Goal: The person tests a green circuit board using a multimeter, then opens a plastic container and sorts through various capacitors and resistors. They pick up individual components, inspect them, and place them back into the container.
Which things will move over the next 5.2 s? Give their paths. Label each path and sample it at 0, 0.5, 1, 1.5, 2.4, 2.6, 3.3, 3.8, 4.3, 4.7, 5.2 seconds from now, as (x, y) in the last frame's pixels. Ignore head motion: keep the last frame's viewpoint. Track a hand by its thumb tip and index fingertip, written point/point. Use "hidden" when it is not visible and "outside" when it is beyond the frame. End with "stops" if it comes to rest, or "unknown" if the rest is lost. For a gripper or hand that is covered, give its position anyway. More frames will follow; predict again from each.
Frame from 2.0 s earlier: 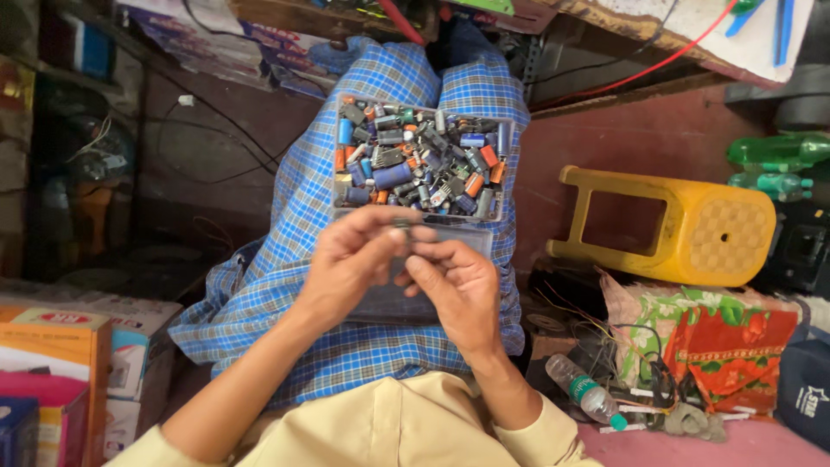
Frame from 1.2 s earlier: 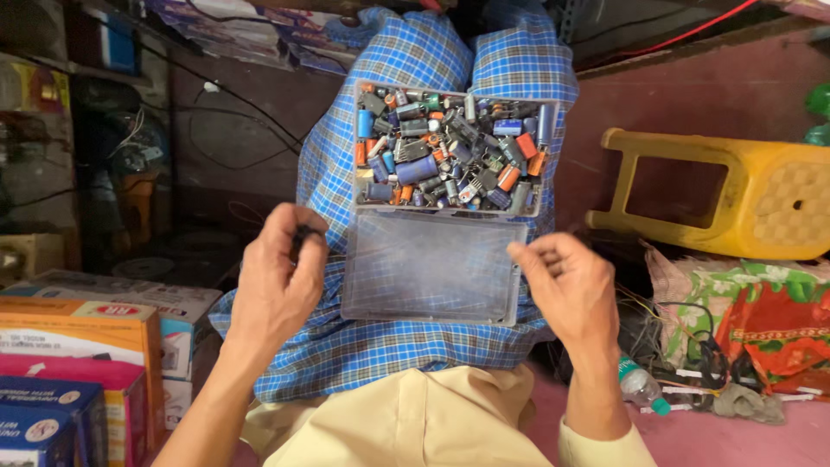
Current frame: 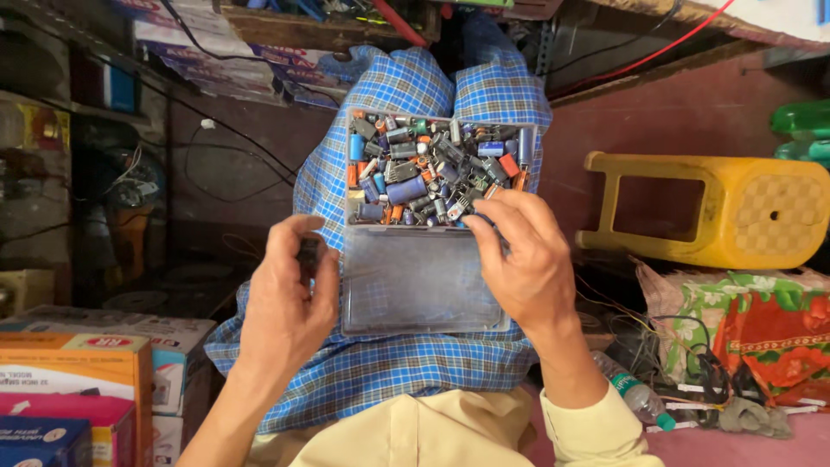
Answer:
small black capacitor: (309, 249) (359, 253) (414, 257) stops
red capacitor: (510, 165) (508, 160) (476, 208) (449, 248) stops
black capacitor with gray stripe: hidden (493, 164) (500, 171) (439, 262) stops
orange capacitor: (492, 189) (492, 189) (492, 189) (492, 189) (475, 255) (471, 268) (463, 262) stops
left hand: (335, 256)/(319, 226) (388, 285)/(405, 254) (410, 270)/(412, 249) (399, 262)/(401, 247) (358, 234)/(360, 217) (362, 224)/(362, 201) (373, 226)/(379, 203) (362, 231)/(369, 199) (383, 289)/(400, 252) (395, 228)/(415, 181) (397, 222)/(430, 170)
right hand: (479, 217)/(488, 202) (496, 181)/(511, 153) (494, 183)/(504, 160) (446, 279)/(458, 254) (474, 264)/(490, 253) (462, 275)/(487, 262) (470, 216)/(476, 187) (467, 218)/(467, 186) (441, 304)/(440, 272) (486, 209)/(486, 181) (506, 222)/(512, 213)

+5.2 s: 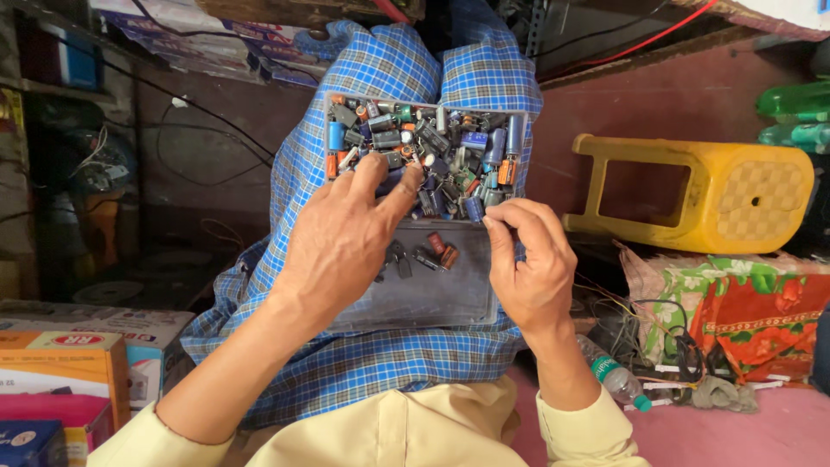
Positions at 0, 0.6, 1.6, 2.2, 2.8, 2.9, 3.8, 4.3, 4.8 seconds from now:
large navy blue capacitor: (392, 180) (395, 195) (360, 239) stops
small dark blue capacitor: (473, 208) (488, 219) (452, 276) stops
left hand: (378, 218)/(413, 164) (386, 230)/(415, 197) (352, 259)/(351, 235) (314, 228)/(311, 214) (373, 226)/(380, 198) (395, 223)/(402, 187) (365, 228)/(366, 191) (394, 294)/(389, 256) (386, 244)/(380, 214)
right hand: (491, 218)/(498, 209) (474, 229)/(492, 210) (475, 253)/(478, 253) (415, 222)/(411, 194) (459, 204)/(462, 195) (458, 208)/(465, 191) (465, 210)/(467, 196) (451, 266)/(449, 251) (466, 246)/(476, 229)

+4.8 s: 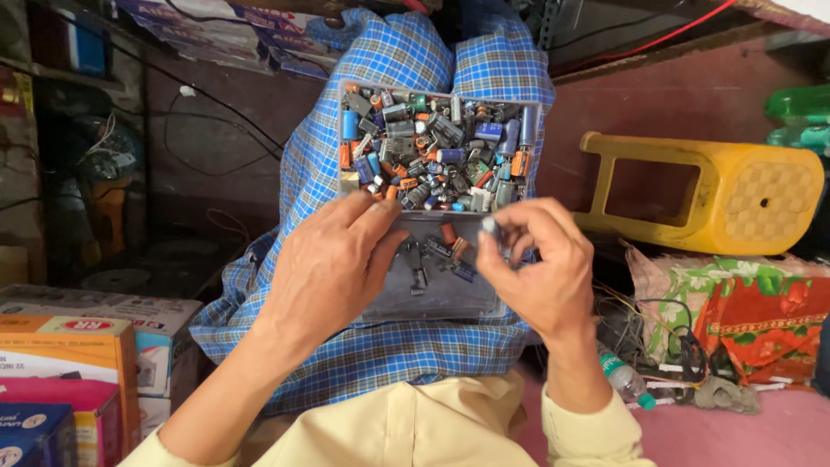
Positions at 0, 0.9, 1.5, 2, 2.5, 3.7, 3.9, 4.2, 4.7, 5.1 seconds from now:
blue capacitor with white lettering: (488, 131) (488, 131) (488, 131) (488, 131) (488, 131) (481, 131) (470, 167) (437, 273) (444, 267) (444, 267)
left hand: (402, 233)/(398, 203) (429, 202)/(442, 160) (409, 248)/(408, 215) (383, 248)/(379, 230) (353, 196)/(350, 178) (392, 274)/(380, 254) (388, 238)/(380, 220) (410, 176)/(422, 150) (419, 159)/(439, 101) (413, 179)/(435, 133)
right hand: (480, 238)/(491, 221) (512, 242)/(521, 236) (506, 243)/(515, 237) (469, 162)/(468, 136) (442, 184)/(444, 162) (480, 147)/(490, 115) (470, 180)/(480, 160) (439, 280)/(445, 259) (496, 156)/(508, 116) (453, 220)/(450, 160)

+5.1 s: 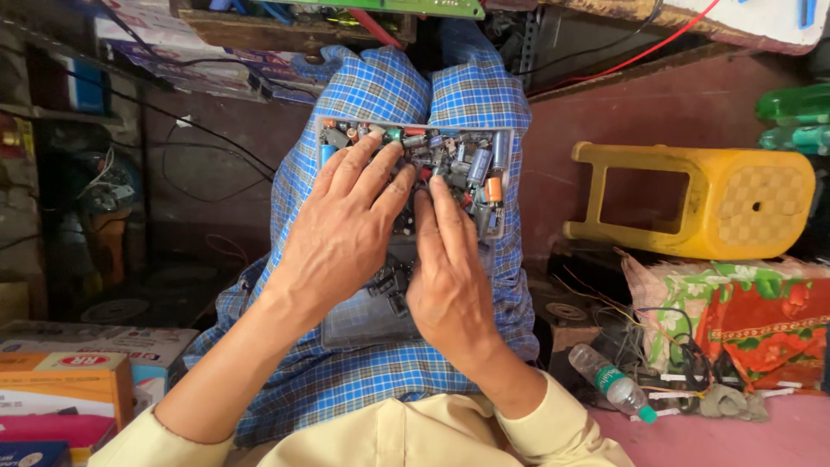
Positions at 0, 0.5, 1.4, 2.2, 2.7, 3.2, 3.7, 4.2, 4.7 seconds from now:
long blue capacitor: (479, 165) (479, 165) (459, 270) hidden hidden (466, 282) stops
orange capacitor: (493, 189) (493, 189) (493, 189) (461, 192) (449, 178) (464, 196) (469, 225) (474, 222) (432, 305)
left hand: (389, 211)/(407, 166) (380, 223)/(400, 185) (393, 225)/(420, 188) (416, 240)/(436, 204) (408, 233)/(429, 203) (403, 236)/(423, 207) (428, 228)/(452, 194) (418, 236)/(439, 209) (419, 242)/(441, 211)
right hand: (431, 248)/(424, 191) (489, 191)/(492, 162) (472, 298)/(474, 273) (448, 229)/(451, 190) (442, 198)/(443, 173) (480, 183)/(475, 174) (471, 240)/(482, 204) (473, 240)/(479, 219) (448, 314)/(458, 288)

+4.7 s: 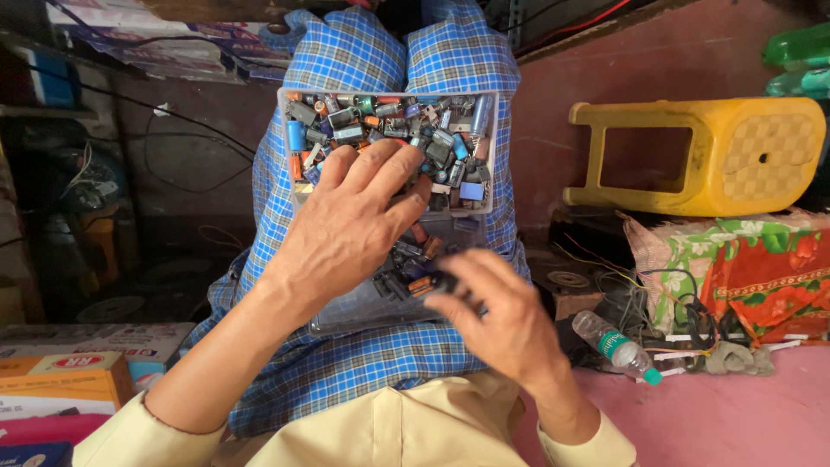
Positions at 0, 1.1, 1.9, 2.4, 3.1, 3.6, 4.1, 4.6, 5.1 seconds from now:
left hand: (401, 219)/(423, 184) (397, 226)/(413, 192) (252, 218)/(245, 203) (291, 215)/(295, 188) (325, 229)/(331, 211) (328, 225)/(334, 196) (309, 212)/(315, 192) (326, 294)/(335, 266) (322, 285)/(315, 265)
right hand: (439, 292)/(447, 264) (443, 306)/(436, 281) (341, 212)/(302, 191) (411, 195)/(389, 167) (419, 181)/(409, 158) (375, 318)/(368, 292) (394, 196)/(353, 157) (401, 209)/(359, 167) (412, 183)/(401, 166)

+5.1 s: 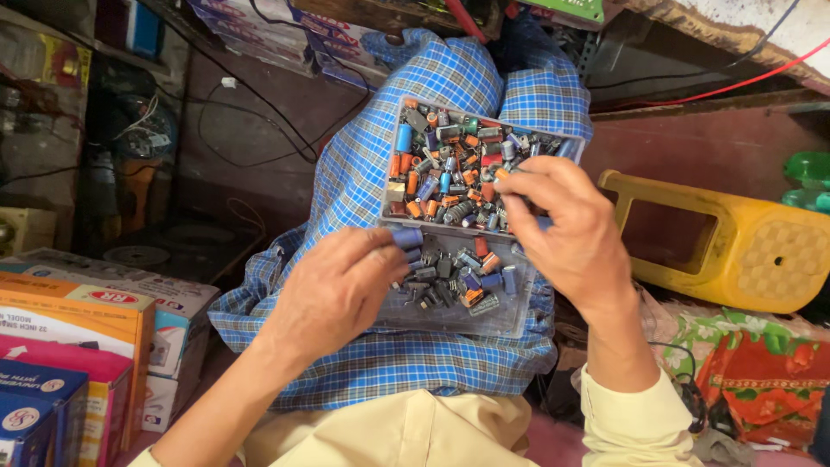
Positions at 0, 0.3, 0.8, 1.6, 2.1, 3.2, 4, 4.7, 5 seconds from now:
left hand: (398, 275)/(399, 255) (412, 218)/(441, 171) (411, 241)/(444, 193) (425, 295)/(430, 260) (380, 161)/(408, 116) (413, 176)/(425, 136) (431, 287)/(431, 252) (400, 208)/(402, 175) (410, 195)/(416, 159)
right hand: (507, 202)/(503, 184) (461, 309)/(449, 290) (505, 206)/(497, 186) (478, 175)/(485, 124) (476, 181)/(484, 138) (489, 186)/(493, 165) (515, 268)/(513, 253) (460, 208)/(453, 156) (454, 212)/(453, 176)

